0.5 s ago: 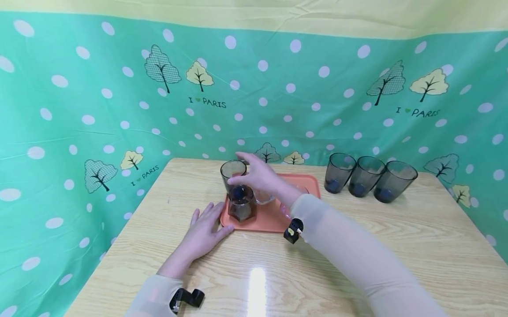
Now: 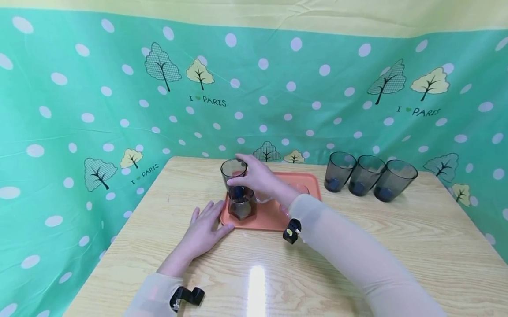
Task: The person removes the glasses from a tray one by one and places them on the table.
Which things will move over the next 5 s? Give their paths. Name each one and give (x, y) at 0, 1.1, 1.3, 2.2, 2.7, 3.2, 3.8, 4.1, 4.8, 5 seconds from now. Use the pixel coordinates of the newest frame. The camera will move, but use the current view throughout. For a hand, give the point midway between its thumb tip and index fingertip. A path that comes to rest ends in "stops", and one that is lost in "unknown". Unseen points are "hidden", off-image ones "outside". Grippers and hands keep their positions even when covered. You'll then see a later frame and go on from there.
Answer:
tall dark smoky glass: (234, 175) (234, 176) (236, 175) (257, 145) (299, 141) (340, 156) (376, 170) (393, 176) (428, 182) (433, 183)
right hand: (228, 167) (228, 167) (229, 165) (252, 131) (298, 125) (343, 136) (384, 155) (402, 162) (437, 168) (445, 169)

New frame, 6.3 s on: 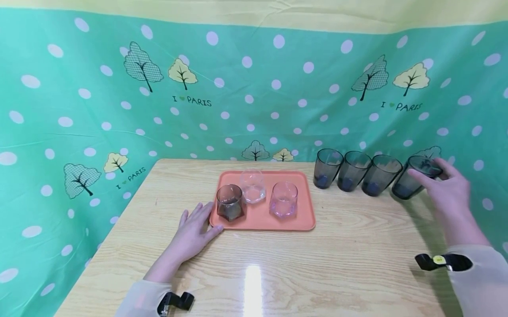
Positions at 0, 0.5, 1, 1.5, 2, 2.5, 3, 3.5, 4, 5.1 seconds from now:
right hand: (427, 162) (423, 163) (422, 164) (422, 161) (423, 149) (398, 142) (367, 141) (334, 150) (304, 167) (282, 190)

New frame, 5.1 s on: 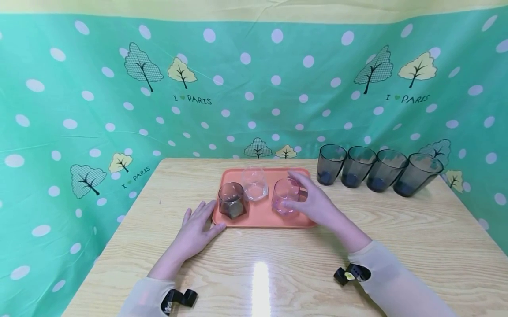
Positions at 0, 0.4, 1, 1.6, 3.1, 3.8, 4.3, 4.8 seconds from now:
short pink faceted glass: (286, 196) (285, 196) (285, 196) (286, 196) (313, 185) (330, 187) stops
right hand: (283, 187) (282, 189) (282, 190) (282, 191) (310, 179) (328, 180) stops

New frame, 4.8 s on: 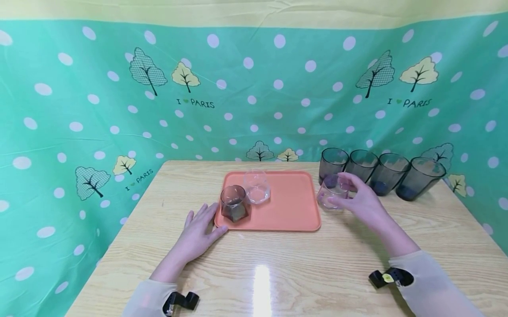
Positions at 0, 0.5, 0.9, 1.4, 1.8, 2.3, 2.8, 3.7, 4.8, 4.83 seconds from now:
right hand: (333, 185) (333, 186) (333, 185) (333, 185) (334, 184) (339, 169) (311, 160) (266, 159) (254, 176) (254, 177)

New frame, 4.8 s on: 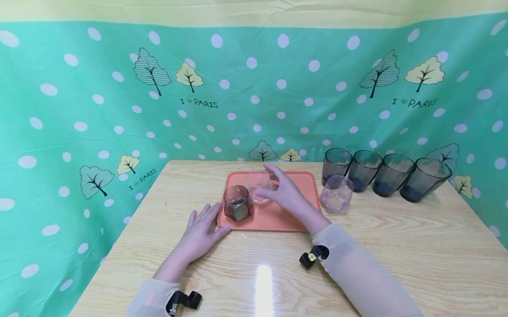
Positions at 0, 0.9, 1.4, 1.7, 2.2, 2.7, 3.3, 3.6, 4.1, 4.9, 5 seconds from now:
short clear faceted glass: (260, 188) (260, 187) (260, 187) (260, 187) (260, 187) (262, 186) (270, 183) (277, 180) (295, 183) (345, 189) (350, 190)
right hand: (257, 177) (257, 181) (257, 181) (257, 181) (257, 182) (259, 181) (266, 175) (273, 175) (294, 178) (343, 185) (348, 186)

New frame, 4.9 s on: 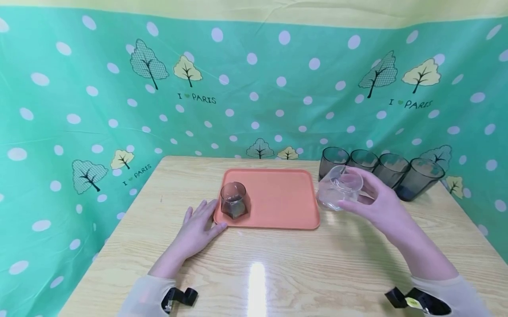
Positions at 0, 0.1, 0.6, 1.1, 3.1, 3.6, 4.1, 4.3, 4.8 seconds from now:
short clear faceted glass: (342, 188) (347, 188) (366, 187) (375, 187) (366, 197) stops
right hand: (341, 183) (346, 184) (367, 182) (377, 182) (368, 193) (369, 193) (371, 192) (375, 187) (371, 170)

